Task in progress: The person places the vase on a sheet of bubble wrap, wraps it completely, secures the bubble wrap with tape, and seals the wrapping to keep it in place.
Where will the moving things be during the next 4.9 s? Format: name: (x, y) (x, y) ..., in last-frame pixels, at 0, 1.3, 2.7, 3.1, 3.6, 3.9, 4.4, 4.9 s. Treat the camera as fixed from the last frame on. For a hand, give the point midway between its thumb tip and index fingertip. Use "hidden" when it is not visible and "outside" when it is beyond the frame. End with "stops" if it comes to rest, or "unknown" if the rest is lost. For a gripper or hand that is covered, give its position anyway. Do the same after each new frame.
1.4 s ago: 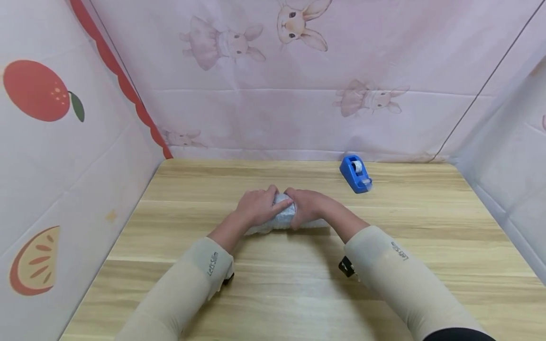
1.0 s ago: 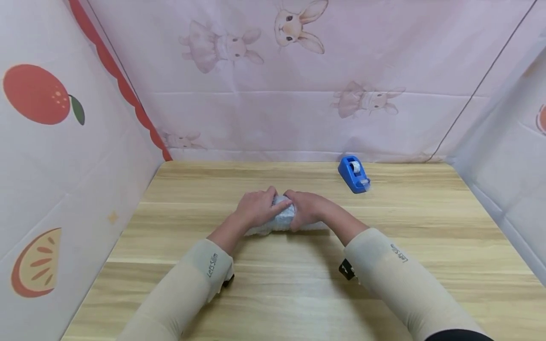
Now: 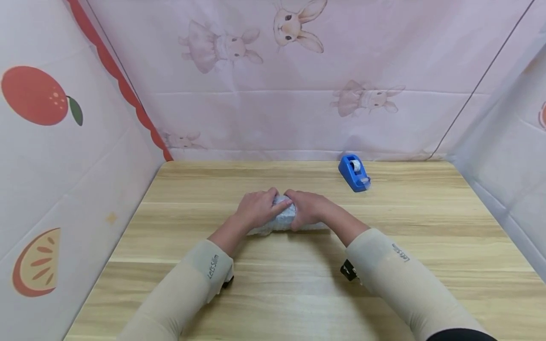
left hand: (279, 201) (284, 213) (281, 222) (282, 218) (282, 216) (283, 213) (283, 215) (284, 208)

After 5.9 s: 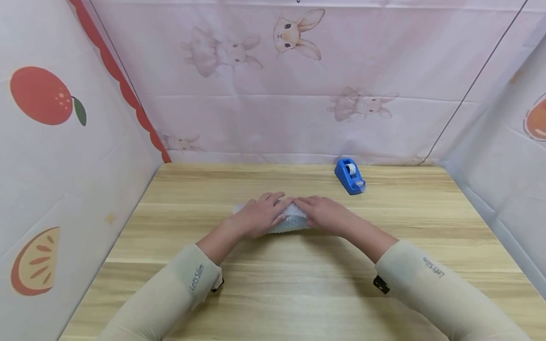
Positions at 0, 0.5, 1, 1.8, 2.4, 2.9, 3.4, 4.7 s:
left hand: (286, 207) (285, 210) (285, 214) (282, 212) (282, 210) (279, 211) (258, 214) (233, 213)
right hand: (296, 209) (298, 211) (284, 214) stops

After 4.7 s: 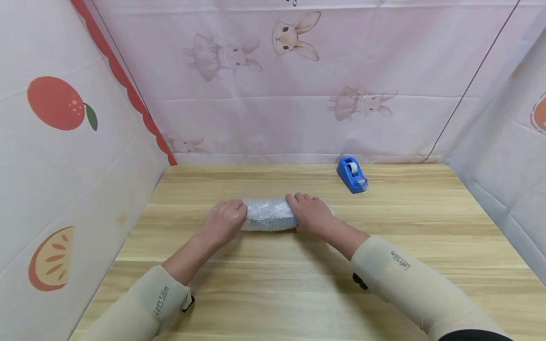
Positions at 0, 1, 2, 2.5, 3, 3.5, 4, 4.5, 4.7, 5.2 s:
left hand: (236, 212) (260, 203) (285, 206) (285, 206) (283, 204) (283, 202) (283, 206) (288, 209) (283, 219) (279, 214)
right hand: (288, 214) (288, 211) (286, 206) (284, 203) (303, 187) (296, 194) (286, 195) (290, 195) (287, 195) (281, 202)

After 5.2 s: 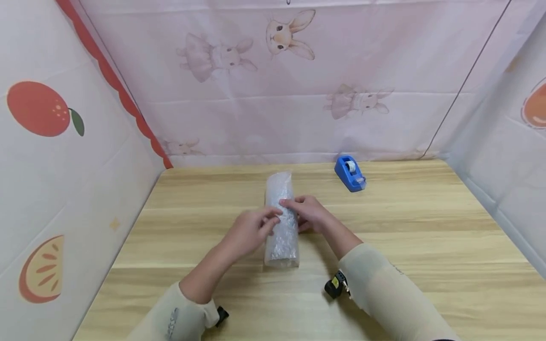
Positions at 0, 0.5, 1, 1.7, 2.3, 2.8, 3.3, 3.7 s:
left hand: (278, 217) (285, 204) (287, 204) (282, 204) stops
right hand: (279, 203) (280, 203) (283, 202) (326, 188) (363, 180) (355, 183) stops

